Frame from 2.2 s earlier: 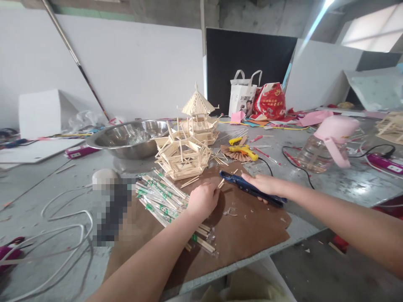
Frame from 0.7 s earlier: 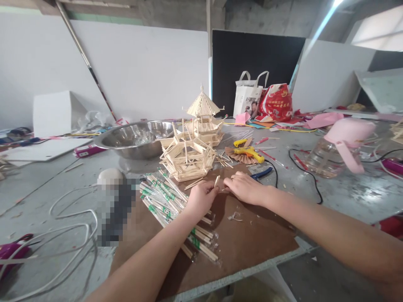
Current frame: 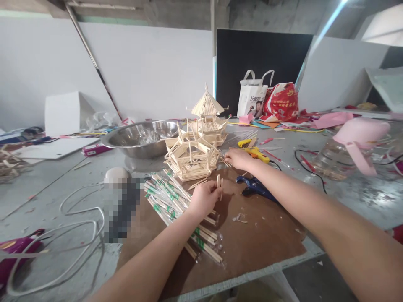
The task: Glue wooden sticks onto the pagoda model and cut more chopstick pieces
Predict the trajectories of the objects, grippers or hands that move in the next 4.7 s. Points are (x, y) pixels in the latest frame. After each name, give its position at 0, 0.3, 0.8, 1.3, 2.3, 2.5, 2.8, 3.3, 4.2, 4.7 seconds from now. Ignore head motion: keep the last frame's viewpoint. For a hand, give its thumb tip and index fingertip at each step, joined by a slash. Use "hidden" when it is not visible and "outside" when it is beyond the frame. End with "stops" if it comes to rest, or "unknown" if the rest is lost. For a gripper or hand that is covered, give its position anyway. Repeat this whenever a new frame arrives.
bunch of short wooden stick pieces: (219, 182) (218, 183) (222, 186) (223, 188) (212, 186) (210, 185) (206, 184) stops
left hand: (221, 189)/(222, 196) (222, 190)/(223, 193) (223, 192)/(224, 197) (223, 197)/(223, 200) (199, 183)/(197, 188) (199, 183)/(196, 186) (196, 184)/(194, 186) (208, 185)/(207, 187) (212, 191)/(212, 195) (218, 193)/(219, 192)
right hand: (226, 160)/(227, 163) (227, 162)/(227, 163) (228, 188)/(226, 188) (227, 193)/(222, 192) (232, 183)/(230, 186) (231, 183)/(230, 181) (227, 182)/(226, 177) (213, 217)/(209, 216) (226, 200)/(220, 200) (231, 196)/(226, 196)

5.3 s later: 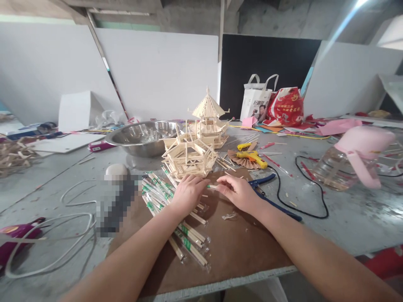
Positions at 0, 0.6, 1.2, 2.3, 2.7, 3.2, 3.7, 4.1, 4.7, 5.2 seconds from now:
wooden chopstick: (215, 187) (229, 169) (231, 173) (244, 162) (252, 156) (256, 156) (251, 162) (248, 168) (231, 179) (227, 181)
wooden chopstick: hidden (230, 169) (232, 174) (245, 164) (252, 158) (256, 158) (252, 164) (249, 170) (231, 196) (226, 197)
clear and green chopstick wrapper: (213, 187) (224, 170) (225, 175) (227, 169) (211, 163) (211, 172) (221, 206) hidden hidden hidden
left hand: (205, 188)/(210, 183) (200, 181)/(203, 176) (206, 187)/(203, 189) (203, 182)/(200, 188) (194, 170)/(200, 179) (194, 177)/(191, 193) (201, 195)/(188, 209) (232, 292)/outside (219, 193)/(218, 196) (221, 197)/(217, 209)
right hand: (219, 187)/(217, 184) (249, 161)/(248, 159) (240, 165)/(235, 168) (271, 151)/(264, 154) (280, 152)/(274, 153) (282, 153)/(277, 153) unknown

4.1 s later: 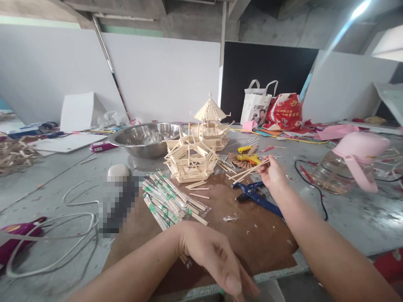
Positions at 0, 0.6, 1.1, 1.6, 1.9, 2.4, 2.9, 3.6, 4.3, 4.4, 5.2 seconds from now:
wooden chopstick: (249, 170) (232, 180) (229, 183) (227, 177) (225, 178) stops
wooden chopstick: (250, 173) (233, 198) (228, 199) (231, 181) (228, 179) stops
left hand: (237, 289)/outside (222, 194)/(220, 197) (224, 198)/(219, 210) (225, 202)/(219, 211) (224, 200)/(218, 210) (222, 205)/(219, 211) (221, 205)/(219, 209) (198, 190)/(198, 192) (195, 195)/(203, 192) (195, 195)/(203, 191) (219, 202)/(219, 201)
right hand: (269, 155)/(266, 158) (245, 161)/(242, 166) (243, 163)/(240, 167) (230, 182)/(228, 180) (221, 195)/(219, 194) stops

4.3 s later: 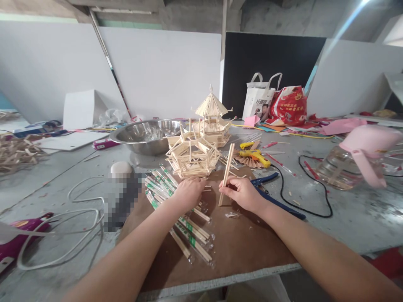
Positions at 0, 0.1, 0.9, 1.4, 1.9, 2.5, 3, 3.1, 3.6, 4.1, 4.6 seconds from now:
wooden chopstick: (228, 174) (228, 174) (228, 173) (228, 174) (240, 161) (219, 179) (217, 185) stops
left hand: (197, 191)/(205, 188) (197, 191)/(205, 187) (221, 198)/(222, 197) (221, 199)/(220, 203) (218, 198)/(219, 203) (220, 196)/(219, 201) (219, 198)/(220, 204) (219, 198)/(221, 203) (220, 198)/(222, 202) (222, 199)/(223, 202) (223, 200)/(223, 202)
right hand: (221, 190)/(220, 191) (221, 190)/(219, 190) (221, 190)/(219, 189) (220, 191)/(220, 191) (232, 173)/(228, 176) (228, 179)/(225, 175) (221, 188)/(217, 187) (222, 188)/(216, 188) (222, 191)/(215, 190) (222, 192)/(220, 196) (221, 193)/(219, 197)

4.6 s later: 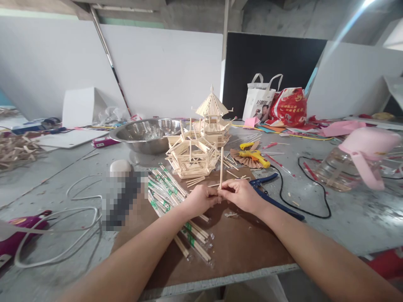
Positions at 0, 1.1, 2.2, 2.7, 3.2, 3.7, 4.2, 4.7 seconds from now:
blue-handled cutters: (264, 189) (264, 189) (264, 189) (264, 189) (264, 189) (259, 190) (258, 206) (251, 208)
wooden chopstick: (222, 172) (222, 171) (225, 171) (226, 171) (226, 179) (226, 181) (229, 187) (232, 188)
short wooden stick piece: (220, 195) (220, 195) (220, 196) (218, 197) (216, 204) stops
left hand: (222, 200)/(222, 202) (222, 199)/(222, 203) (224, 198)/(226, 201) (223, 197)/(221, 204) (224, 201)/(220, 210) (223, 202)/(218, 212) (222, 204)/(220, 213) (223, 205)/(222, 211)
right hand: (220, 193)/(218, 197) (221, 191)/(219, 196) (222, 190)/(219, 194) (224, 184)/(222, 183) (276, 215)/(256, 174) (275, 199)/(263, 188) (270, 214)/(275, 218) (257, 212)/(264, 217)

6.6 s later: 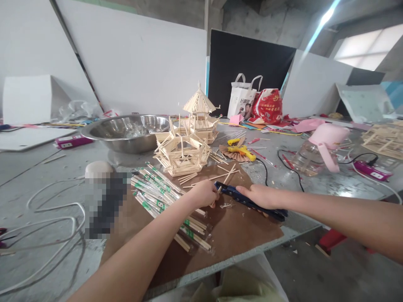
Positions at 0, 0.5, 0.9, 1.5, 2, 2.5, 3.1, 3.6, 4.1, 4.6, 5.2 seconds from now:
blue-handled cutters: (247, 200) (247, 201) (246, 202) (246, 201) (247, 201) (249, 201) (248, 199) (247, 199) (244, 197) (248, 193) (250, 181)
short wooden stick piece: (218, 192) (219, 192) (218, 193) (218, 192) (219, 192) (219, 192) (219, 193) (219, 192) (218, 193) (213, 190) (209, 180)
left hand: (217, 198)/(215, 206) (217, 198)/(216, 205) (217, 198)/(216, 205) (217, 197)/(215, 206) (218, 197)/(216, 205) (218, 197)/(216, 205) (218, 197)/(217, 206) (219, 197)/(218, 203) (219, 198)/(218, 200) (217, 193)/(217, 195) (211, 183)/(209, 189)
right hand: (237, 186)/(253, 209) (237, 187)/(253, 211) (237, 188)/(252, 210) (238, 188)/(253, 210) (238, 188)/(253, 209) (236, 185)/(255, 210) (239, 186)/(254, 206) (240, 186)/(255, 212) (240, 188)/(255, 206) (245, 179)/(256, 204) (252, 186)/(253, 175)

